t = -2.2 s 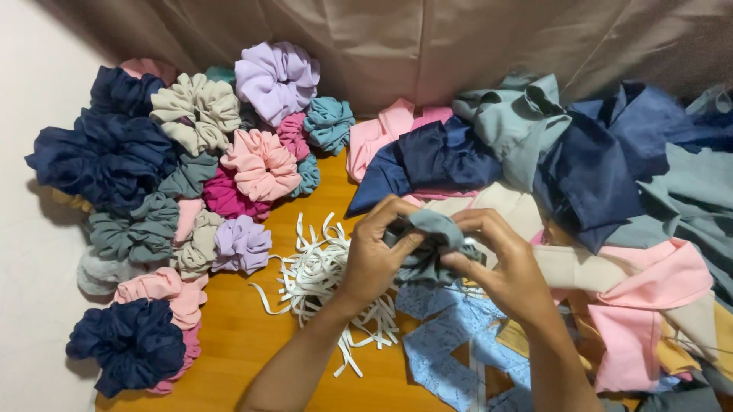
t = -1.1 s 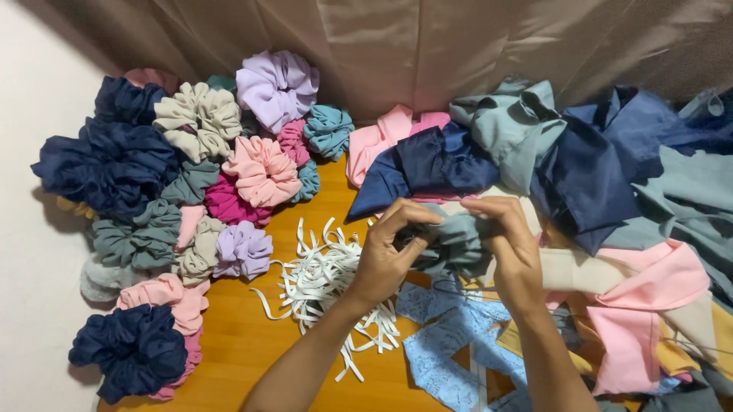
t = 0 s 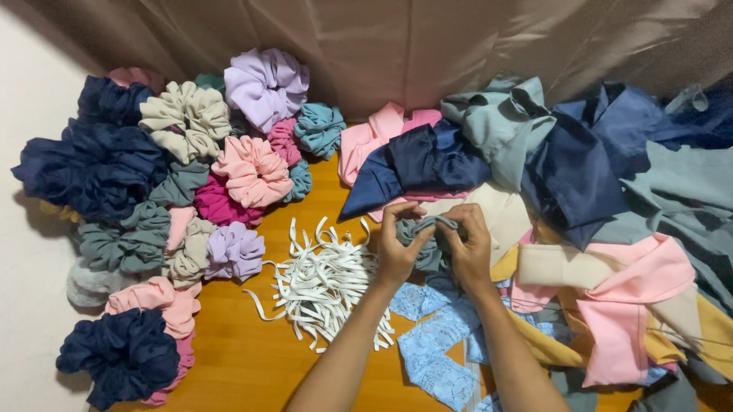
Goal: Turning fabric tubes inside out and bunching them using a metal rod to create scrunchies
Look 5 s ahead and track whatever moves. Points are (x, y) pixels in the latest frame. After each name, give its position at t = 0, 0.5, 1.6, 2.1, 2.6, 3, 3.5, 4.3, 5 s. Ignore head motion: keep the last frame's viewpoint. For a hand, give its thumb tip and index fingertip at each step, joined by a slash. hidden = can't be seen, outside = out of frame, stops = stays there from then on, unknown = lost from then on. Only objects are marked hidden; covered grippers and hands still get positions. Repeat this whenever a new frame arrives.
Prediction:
grey-green fabric scrunchie: (428, 241) (433, 241) (441, 242) (451, 240) (445, 242) (438, 243) (434, 252) (438, 247) (448, 245)
left hand: (435, 225)/(416, 204) (413, 218)/(425, 219) (434, 228)/(436, 219) (453, 241)/(435, 216) (434, 226)/(428, 228) (445, 236)/(430, 220) (427, 218)/(423, 232) (440, 235)/(427, 225) (445, 239)/(417, 219)
right hand: (439, 221)/(440, 217) (465, 218)/(449, 205) (473, 216)/(462, 204) (501, 215)/(494, 207) (484, 219)/(479, 203) (458, 214)/(457, 215) (429, 235)/(436, 211) (446, 220)/(449, 221) (477, 211)/(480, 195)

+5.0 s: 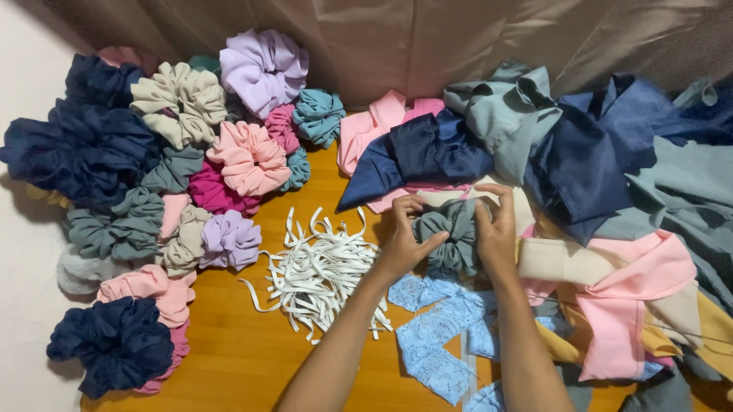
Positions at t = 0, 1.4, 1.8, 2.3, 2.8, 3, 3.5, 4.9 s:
grey-green fabric scrunchie: (449, 238) (433, 236) (440, 233) (445, 239) (436, 244) (444, 238) (433, 242) (436, 237)
left hand: (446, 232)/(419, 212) (396, 207)/(400, 208) (411, 208)/(414, 207) (446, 227)/(432, 207) (436, 222)/(428, 215) (450, 232)/(435, 206) (438, 222)/(427, 205) (420, 218)/(420, 231)
right hand: (480, 204)/(483, 188) (428, 238)/(439, 195) (467, 209)/(468, 202) (462, 203)/(459, 203) (430, 224)/(439, 217) (472, 200)/(477, 202) (435, 219)/(439, 211) (440, 226)/(434, 195)

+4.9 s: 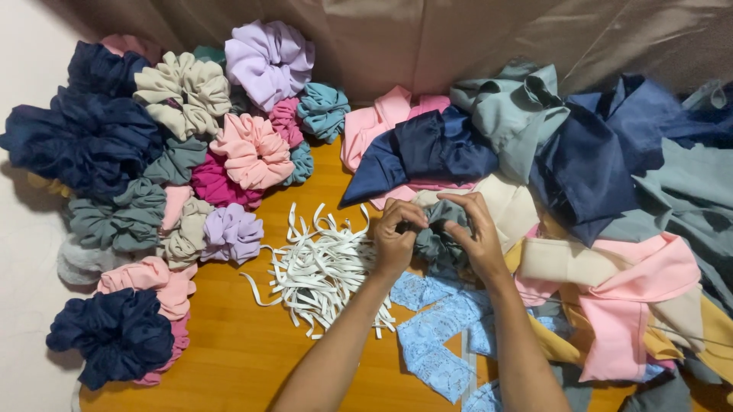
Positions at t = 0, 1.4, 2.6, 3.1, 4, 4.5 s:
left hand: (426, 216)/(425, 229) (442, 221)/(434, 218) (447, 230)/(433, 196) (444, 223)/(437, 218) (420, 212)/(423, 205) (422, 226)/(437, 218)
right hand: (445, 225)/(441, 193) (455, 212)/(459, 186) (457, 206)/(461, 204) (470, 212)/(459, 191) (435, 225)/(439, 201) (478, 206)/(477, 202)

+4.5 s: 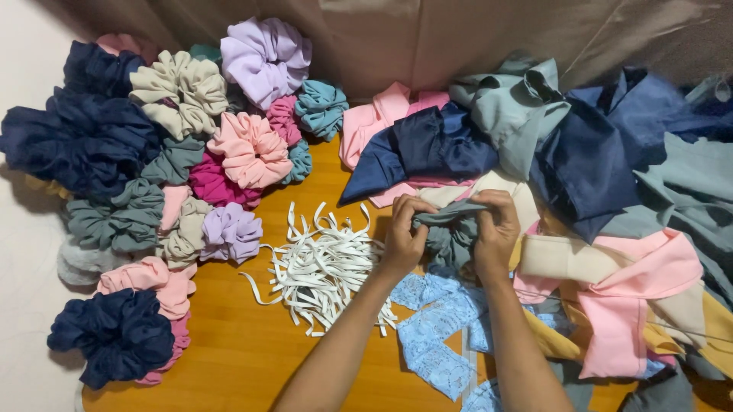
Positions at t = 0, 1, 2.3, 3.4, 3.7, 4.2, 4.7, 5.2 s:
grey-green fabric scrunchie: (450, 235) (433, 235) (440, 228) (448, 231) (454, 224) (437, 229) (448, 231) (440, 230)
left hand: (421, 224)/(436, 216) (415, 218)/(417, 196) (421, 215)/(413, 216) (458, 244)/(432, 220) (434, 224)/(422, 210) (427, 228)/(423, 206) (431, 228)/(433, 228) (435, 226)/(434, 207)
right hand: (478, 204)/(477, 199) (436, 215)/(442, 209) (467, 210)/(446, 198) (464, 204)/(462, 201) (505, 198)/(508, 196) (451, 210)/(457, 202) (490, 193)/(492, 186) (467, 209)/(479, 212)

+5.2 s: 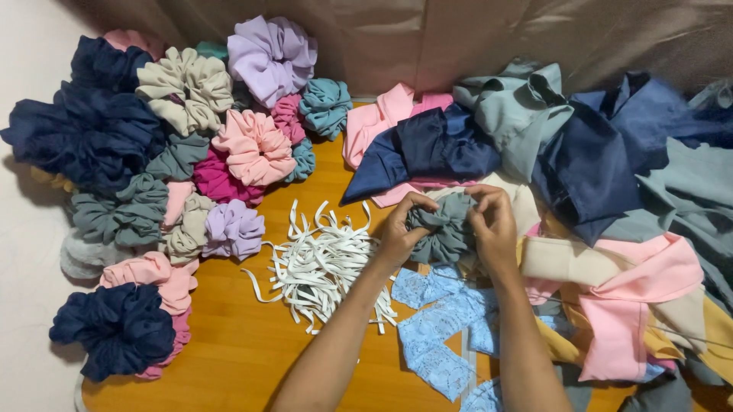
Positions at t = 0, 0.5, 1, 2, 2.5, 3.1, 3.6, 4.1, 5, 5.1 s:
grey-green fabric scrunchie: (443, 230) (448, 232) (457, 234) (442, 242) (440, 241) (453, 239) (443, 236) (459, 236) (453, 234) (451, 235)
left hand: (439, 226)/(438, 207) (442, 240)/(439, 207) (443, 248)/(454, 203) (450, 221)/(441, 197) (430, 222)/(422, 229) (439, 238)/(438, 225) (423, 225)/(422, 220) (439, 229)/(448, 223) (428, 229)/(421, 218) (425, 230)/(417, 224)
right hand: (471, 209)/(483, 213) (481, 201)/(479, 201) (501, 203)/(499, 196) (455, 205)/(456, 205) (452, 212)/(450, 199) (492, 199)/(495, 197) (449, 216)/(460, 211) (497, 196)/(495, 198) (495, 199)/(489, 200) (485, 203)/(477, 187)

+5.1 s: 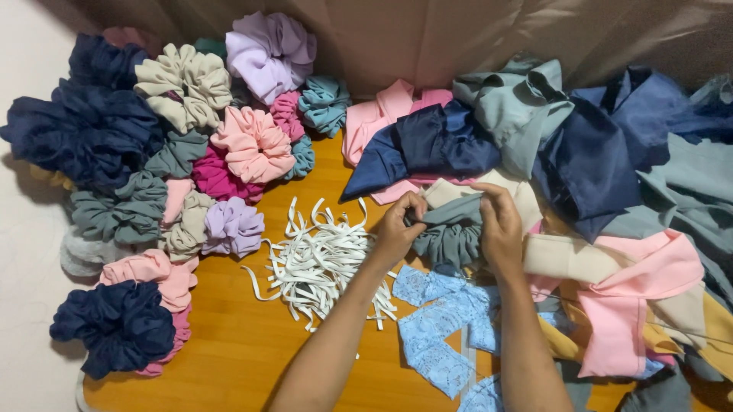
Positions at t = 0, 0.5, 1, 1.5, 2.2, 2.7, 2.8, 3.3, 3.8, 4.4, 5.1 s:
left hand: (424, 226)/(416, 221) (447, 233)/(441, 203) (436, 228)/(431, 219) (438, 232)/(441, 198) (434, 229)/(433, 210) (446, 242)/(443, 219) (444, 239)/(433, 222) (450, 246)/(447, 216) (441, 241)/(442, 211) (445, 224)/(436, 217) (440, 217)/(425, 214)
right hand: (484, 200)/(476, 183) (487, 197)/(487, 193) (478, 214)/(473, 205) (464, 202)/(466, 201) (443, 218)/(452, 194) (486, 194)/(485, 199) (475, 197)/(474, 202) (469, 200)/(466, 202) (480, 200)/(469, 187) (491, 199)/(481, 183) (476, 198)/(477, 205)

